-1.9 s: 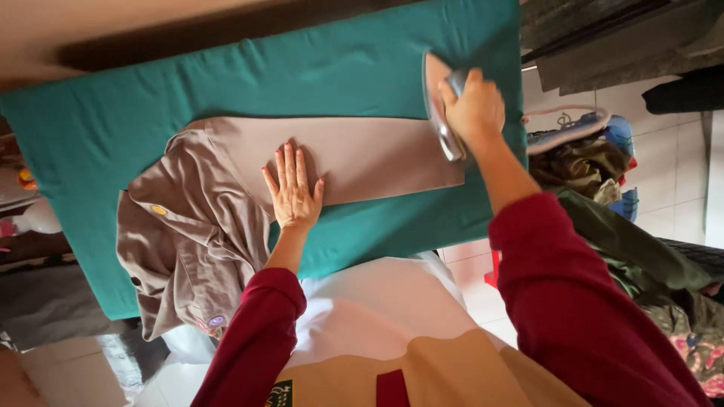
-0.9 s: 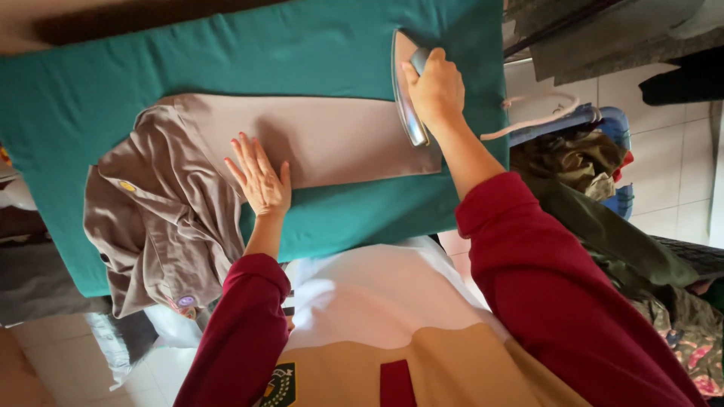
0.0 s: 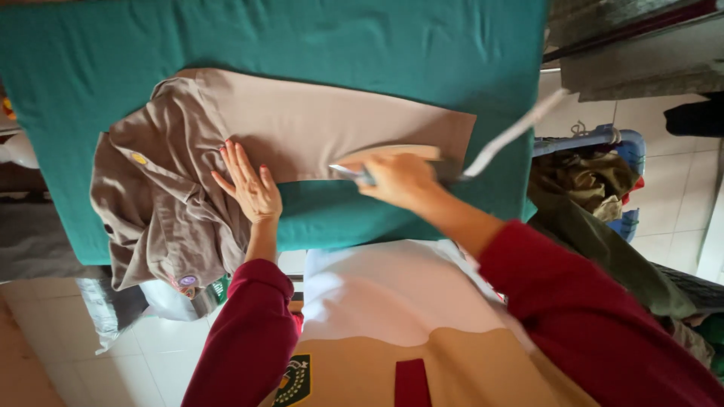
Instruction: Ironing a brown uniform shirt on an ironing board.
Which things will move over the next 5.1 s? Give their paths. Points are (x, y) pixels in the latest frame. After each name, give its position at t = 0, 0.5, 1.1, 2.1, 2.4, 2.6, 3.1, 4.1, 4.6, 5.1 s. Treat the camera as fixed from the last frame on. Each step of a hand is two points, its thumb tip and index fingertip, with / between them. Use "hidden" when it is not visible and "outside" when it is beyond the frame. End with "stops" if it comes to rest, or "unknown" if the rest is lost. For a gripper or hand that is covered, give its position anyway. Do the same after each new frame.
clothes iron: (390, 165) (426, 164) (419, 121) (294, 173) (239, 131) (238, 136) (221, 106) (344, 123) (433, 109) (471, 59)
brown uniform shirt: (217, 161) (217, 161) (217, 161) (217, 161) (216, 175) (210, 173) (211, 169) (225, 166) (228, 161) (213, 158)
left hand: (264, 165)/(236, 144) (266, 163)/(236, 141) (259, 166)/(228, 147) (221, 162)/(198, 134) (217, 166)/(192, 136) (214, 166)/(187, 135) (214, 167)/(188, 135) (186, 96)/(171, 68) (183, 95)/(168, 84) (161, 107)/(153, 98)
right hand: (361, 185)/(372, 167) (398, 180)/(403, 163) (388, 128)/(408, 116) (262, 185)/(280, 169) (211, 129)/(234, 118) (208, 131)/(230, 118) (199, 96)/(229, 90) (322, 105)/(354, 109) (427, 93)/(459, 94) (461, 41)/(497, 32)

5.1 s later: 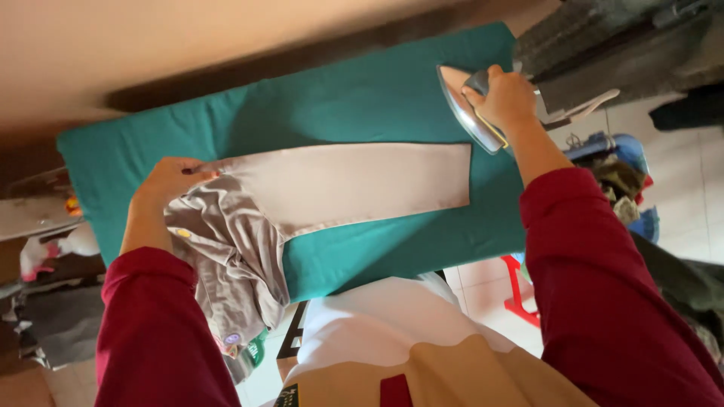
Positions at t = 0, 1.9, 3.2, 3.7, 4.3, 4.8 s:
clothes iron: (475, 106) (489, 166) (474, 116) (469, 181) (443, 160) (477, 179)
brown uniform shirt: (260, 217) outside (209, 209) (230, 206) stops
left hand: (217, 180)/(208, 173) outside (277, 256)/(271, 246) (423, 186)/(416, 150) (414, 192)/(395, 159) (411, 189)/(388, 163)
right hand: (464, 94)/(493, 83) outside (464, 108)/(485, 87) (464, 165)/(488, 165) (430, 149)/(453, 150) (463, 168)/(487, 168)

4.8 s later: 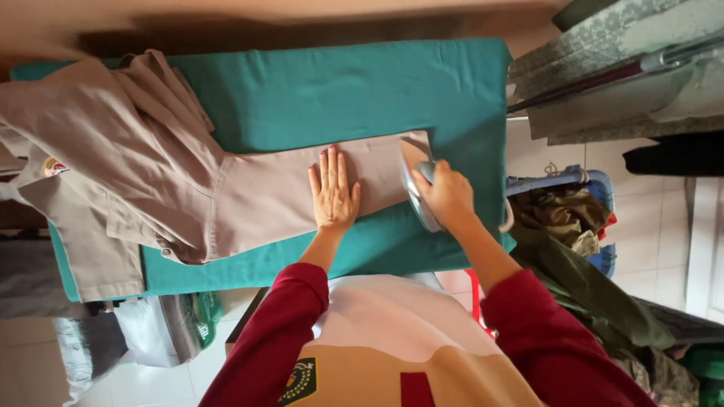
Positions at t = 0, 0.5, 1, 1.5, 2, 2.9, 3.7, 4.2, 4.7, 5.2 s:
clothes iron: (421, 183) (361, 141) (327, 162) (321, 194) (289, 174) (273, 188) (242, 169) (241, 201) (260, 205) (228, 206)
left hand: (359, 184)/(339, 153) (344, 182)/(323, 151) (284, 184)/(259, 155) (258, 185)/(228, 158) (254, 185)/(224, 157) (250, 194)/(223, 164) (234, 198)/(210, 171) (222, 208)/(220, 179) (218, 209)/(209, 184) (214, 221)/(205, 201)
right hand: (411, 171)/(434, 174) (351, 124)/(376, 127) (326, 143)/(352, 144) (320, 179)/(346, 180) (293, 158)/(319, 158) (274, 173)/(300, 170) (243, 146)/(269, 144) (243, 181)/(268, 191) (263, 185)/(287, 185) (231, 194)/(256, 184)

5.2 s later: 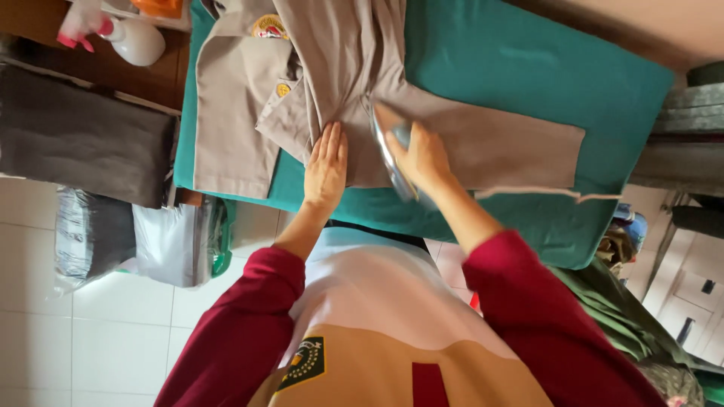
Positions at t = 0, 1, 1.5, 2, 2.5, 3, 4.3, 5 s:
clothes iron: (397, 149) (369, 169) (361, 168) (364, 174) (410, 166) (394, 124) (411, 111) (410, 112)
brown uniform shirt: (345, 93) (340, 104) (339, 102) (336, 103) (338, 105) (341, 103) (336, 96) (330, 98)
left hand: (340, 155)/(340, 130) (314, 170)/(307, 165) (311, 170)/(302, 169) (310, 172)/(302, 170) (309, 173)/(297, 169) (307, 173)/(295, 170) (328, 135)/(318, 102) (322, 146)/(313, 108)
right hand: (389, 136)/(411, 135) (358, 164)/(379, 156) (337, 173)/(357, 165) (342, 186)/(360, 172) (384, 173)/(401, 158) (368, 143)/(384, 127) (385, 127)/(399, 111) (386, 127)/(405, 110)

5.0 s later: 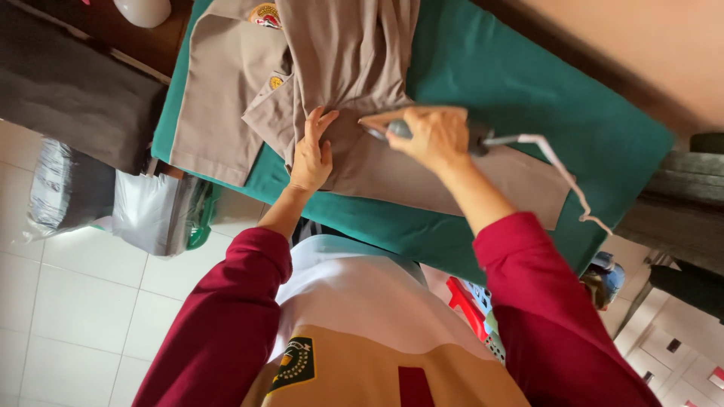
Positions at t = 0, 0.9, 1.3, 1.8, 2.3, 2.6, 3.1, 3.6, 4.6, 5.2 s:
clothes iron: (416, 127) (380, 177) (406, 199) (375, 158) (394, 195) (455, 164) (377, 173) (420, 199) (397, 158) (398, 182)
left hand: (323, 145)/(320, 106) (310, 158)/(281, 141) (305, 169)/(289, 157) (298, 170)/(291, 167) (335, 160)/(333, 140) (324, 136)/(331, 109) (312, 131)/(307, 96) (345, 143)/(347, 106) (345, 147)/(357, 123) (362, 159)/(364, 124)
right hand: (390, 138)/(412, 124) (353, 180)/(373, 169) (378, 206)/(399, 194) (345, 167)/(367, 154) (364, 198)/(385, 186) (432, 152)/(458, 152) (348, 177)/(366, 168) (417, 189)/(433, 197) (401, 137)/(413, 149) (399, 165)/(414, 177)

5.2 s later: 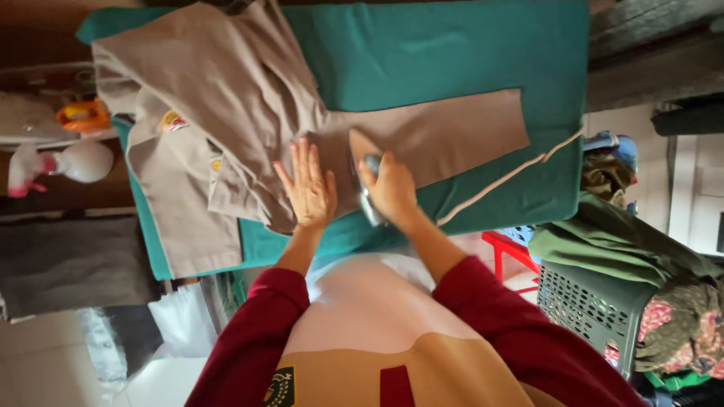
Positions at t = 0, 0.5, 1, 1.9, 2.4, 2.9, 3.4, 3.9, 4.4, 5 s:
clothes iron: (370, 175) (424, 130) (455, 125) (509, 114) (543, 134) (502, 122) (477, 160) (421, 118) (364, 114) (343, 195)
brown uniform shirt: (271, 138) (271, 138) (271, 138) (271, 138) (271, 138) (275, 139) (274, 150) (282, 147) stops
left hand: (330, 174)/(313, 146) (368, 189)/(347, 154) (372, 185)/(348, 150) (379, 186)/(354, 150) (355, 200)/(335, 180) (323, 216)/(280, 229) (298, 217)/(275, 228) (298, 218)/(283, 225) stops
right hand: (361, 160)/(382, 163) (422, 114)/(443, 118) (457, 104)/(476, 109) (505, 96)/(523, 99) (536, 124)/(553, 121) (490, 120)/(504, 108) (460, 172)/(470, 156) (405, 123)/(419, 104) (354, 136)/(357, 114) (346, 227)/(347, 205)

